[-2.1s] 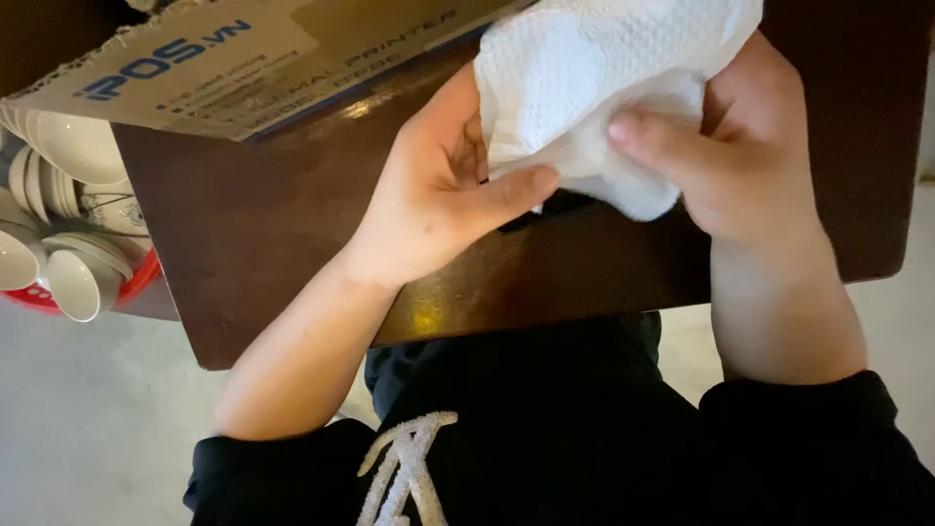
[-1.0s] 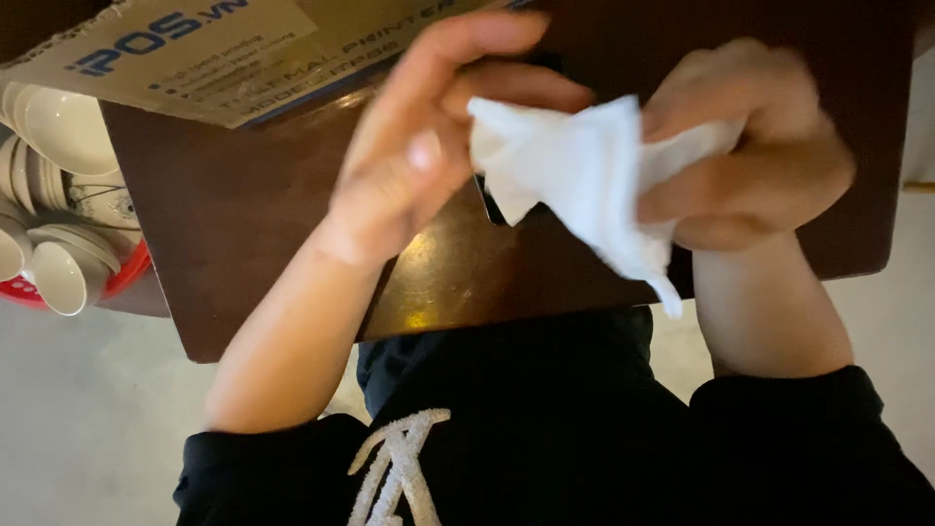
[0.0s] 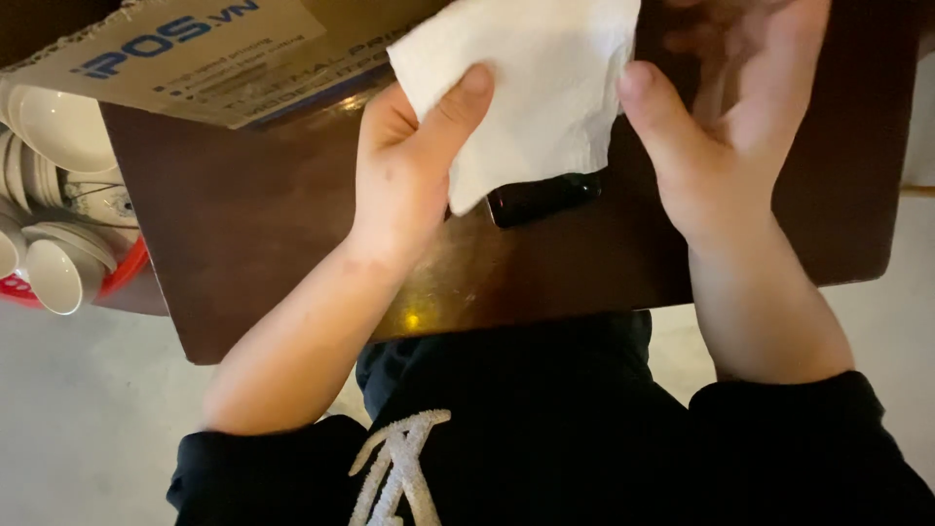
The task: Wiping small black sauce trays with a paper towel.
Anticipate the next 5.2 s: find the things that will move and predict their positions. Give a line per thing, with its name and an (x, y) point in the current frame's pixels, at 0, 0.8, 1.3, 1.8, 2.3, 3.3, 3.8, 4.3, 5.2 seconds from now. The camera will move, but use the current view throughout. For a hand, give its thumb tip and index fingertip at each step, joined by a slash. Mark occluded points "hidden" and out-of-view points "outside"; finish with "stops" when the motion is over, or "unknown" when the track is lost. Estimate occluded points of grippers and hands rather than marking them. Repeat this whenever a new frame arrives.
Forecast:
white paper towel: (526, 91) (574, 112) (539, 89) (443, 75) (562, 160) (534, 156) (555, 149) (527, 129) (377, 251)
small black sauce tray: (541, 193) (541, 193) (541, 193) (521, 179) (609, 140) (605, 126) (601, 113) (578, 121) (443, 205)
left hand: (474, 81)/(504, 91) (520, 136)/(546, 106) (478, 96)/(505, 98) (380, 119)/(406, 83) (563, 269)/(582, 218) (563, 262)/(542, 145) (561, 227)/(598, 155) (517, 228)/(549, 128) (404, 281)/(401, 236)
right hand: (645, 83)/outside (686, 68)/(671, 50) (615, 83)/(627, 7) (517, 266)/(498, 129) (612, 154)/(566, 134) (644, 168)/(530, 138) (688, 90)/(511, 106) (688, 76)/(529, 80) (589, 69)/(492, 68)

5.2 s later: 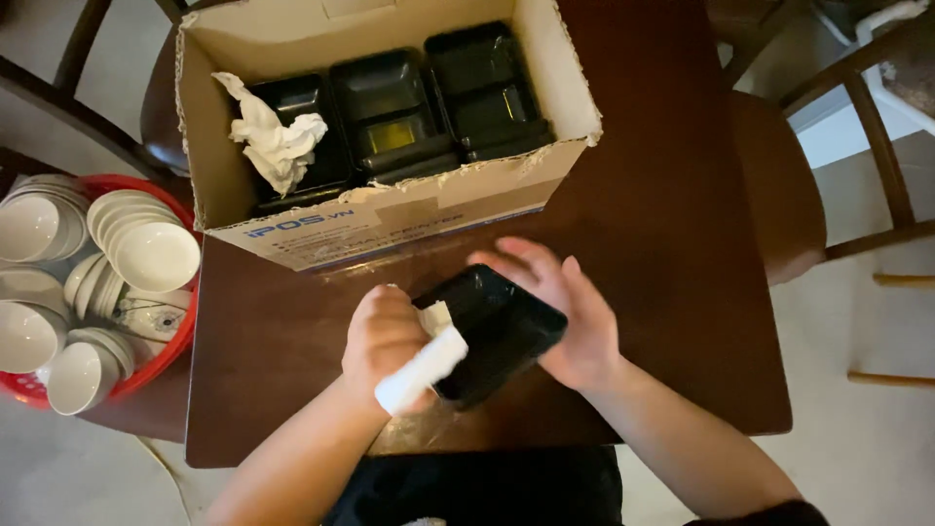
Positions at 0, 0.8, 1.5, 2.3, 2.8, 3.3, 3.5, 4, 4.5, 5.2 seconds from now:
white paper towel: (424, 362) (523, 314) (518, 295) (518, 346) (530, 351) (490, 318) (507, 324) (553, 326) (569, 360) (498, 301)
small black sauce tray: (489, 333) (533, 308) (557, 342) (542, 321) (540, 304) (542, 336) (540, 338) (587, 288) (602, 323) (593, 322)
left hand: (443, 388)/(442, 352) (539, 378)/(550, 320) (546, 384)/(537, 294) (525, 388)/(534, 365) (529, 409)/(544, 384) (510, 380)/(536, 346) (503, 391)/(527, 368) (543, 364)/(552, 320) (569, 409)/(585, 369) (471, 304)/(482, 284)
right hand: (579, 254)/(511, 240) (582, 331)/(515, 234) (583, 323)/(517, 238) (522, 398)/(570, 311) (507, 428)/(594, 304) (527, 406)/(564, 352) (516, 406)/(531, 377) (591, 348)/(655, 226) (580, 394)/(683, 307) (605, 388)/(683, 266)

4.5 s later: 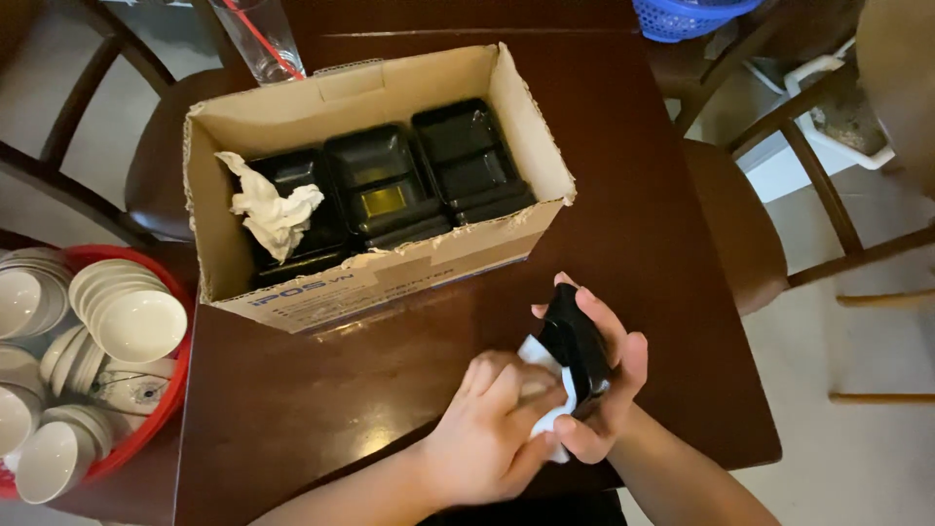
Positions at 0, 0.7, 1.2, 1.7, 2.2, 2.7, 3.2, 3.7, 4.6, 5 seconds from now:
white paper towel: (549, 387) (481, 334) (476, 308) (518, 326) (527, 348) (508, 362) (518, 336) (502, 375) (486, 322) (508, 350)
small black sauce tray: (576, 348) (569, 348) (557, 339) (554, 347) (552, 392) (525, 319) (545, 317) (518, 324) (555, 296) (538, 331)
left hand: (552, 435)/(565, 395) (455, 338)/(465, 320) (453, 341)/(452, 320) (530, 416)/(531, 368) (488, 430)/(536, 406) (486, 397)/(523, 393) (544, 432)/(526, 357) (531, 408)/(528, 381) (489, 336)/(487, 332) (510, 373)/(529, 341)
right hand: (561, 418)/(644, 330) (583, 409)/(643, 294) (576, 382)/(621, 270) (533, 410)/(614, 313) (519, 455)/(601, 389) (509, 405)/(528, 290) (555, 360)/(556, 261) (526, 372)/(509, 307) (559, 341)/(564, 266) (555, 382)/(550, 306)

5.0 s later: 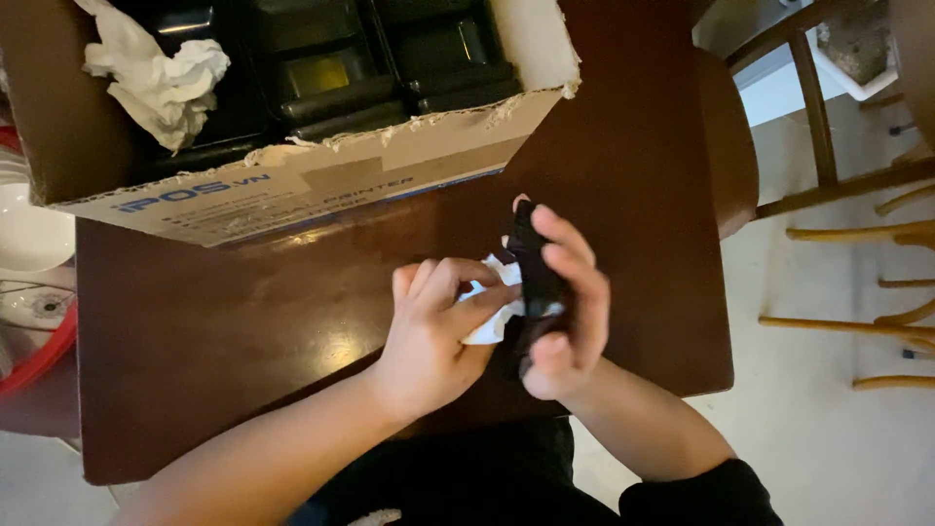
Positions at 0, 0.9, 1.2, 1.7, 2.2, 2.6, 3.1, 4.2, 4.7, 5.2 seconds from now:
white paper towel: (492, 300) (522, 411) (494, 348) (511, 320) (516, 386) (499, 345) (483, 342) (509, 342) (523, 321) (477, 287)
small black sauce tray: (536, 289) (568, 345) (542, 356) (548, 301) (570, 305) (524, 339) (562, 288) (542, 322) (528, 284) (512, 258)
left hand: (491, 325)/(518, 293) (531, 414)/(549, 417) (491, 336)/(532, 337) (486, 350)/(529, 313) (514, 377)/(537, 368) (496, 366)/(520, 356) (468, 326)/(497, 310) (482, 403)/(518, 373) (521, 409)/(541, 352) (470, 331)/(496, 311)
right hand: (551, 352)/(555, 259) (563, 390)/(599, 380) (528, 387)/(572, 389) (551, 369)/(563, 302) (583, 393)/(600, 322) (516, 405)/(533, 354) (555, 366)/(582, 304) (548, 417)/(574, 315) (561, 238)/(509, 218) (473, 322)/(519, 259)

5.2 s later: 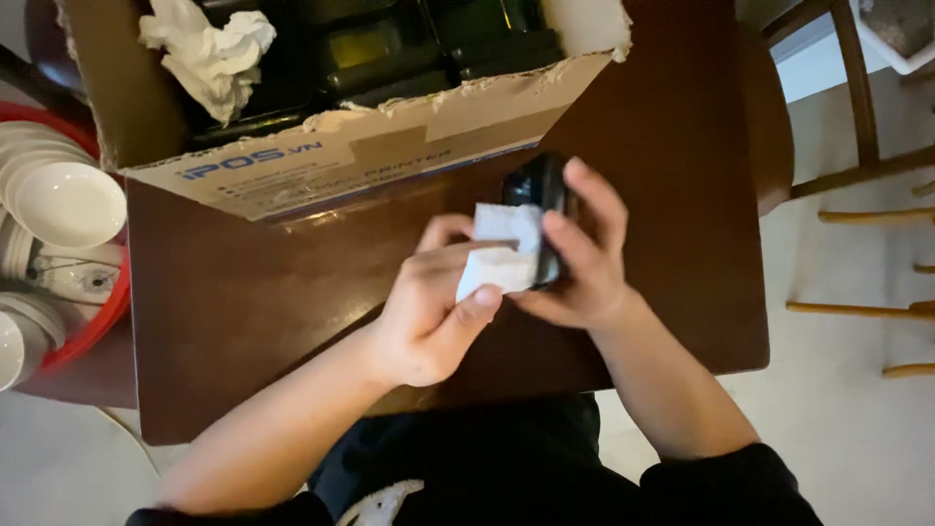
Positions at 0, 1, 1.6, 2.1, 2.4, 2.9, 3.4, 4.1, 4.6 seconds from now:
white paper towel: (501, 251) (455, 195) (460, 225) (453, 222) (452, 186) (412, 249) (384, 198) (389, 211) (478, 272)
small black sauce tray: (538, 219) (528, 248) (528, 248) (528, 248) (528, 248) (528, 248) (528, 248) (528, 248) hidden
small black sauce tray: (489, 12) (489, 12) outside outside (547, 131) (508, 239) (454, 292) (442, 283) (520, 219)
left hand: (495, 295)/(521, 276) (411, 168)/(445, 165) (417, 179)/(454, 185) (409, 174)/(448, 174) (414, 192)/(453, 184) (406, 347)/(436, 203) (365, 297)/(397, 169) (378, 310)/(394, 227) (461, 362)/(495, 308)
right hand: (496, 289)/(544, 221) (620, 134)/(620, 94) (420, 30)/outside (375, 28)/outside (492, 203)/(521, 149) (460, 331)/(486, 238) (496, 389)/(431, 245) (481, 366)/(424, 236) (621, 325)/(540, 190)

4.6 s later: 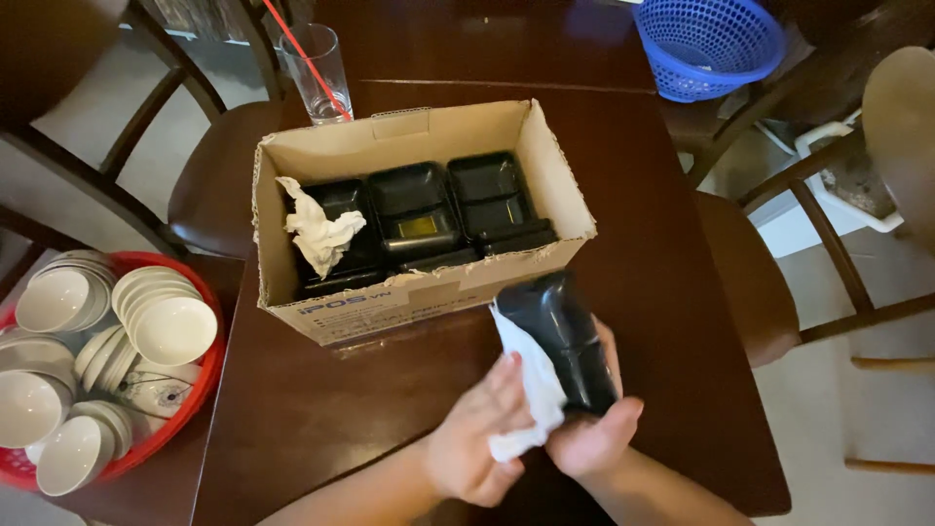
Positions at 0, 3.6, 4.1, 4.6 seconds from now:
white paper towel: (529, 383) hidden (405, 352) (423, 320)
small black sauce tray: (557, 343) hidden (458, 382) (458, 329)

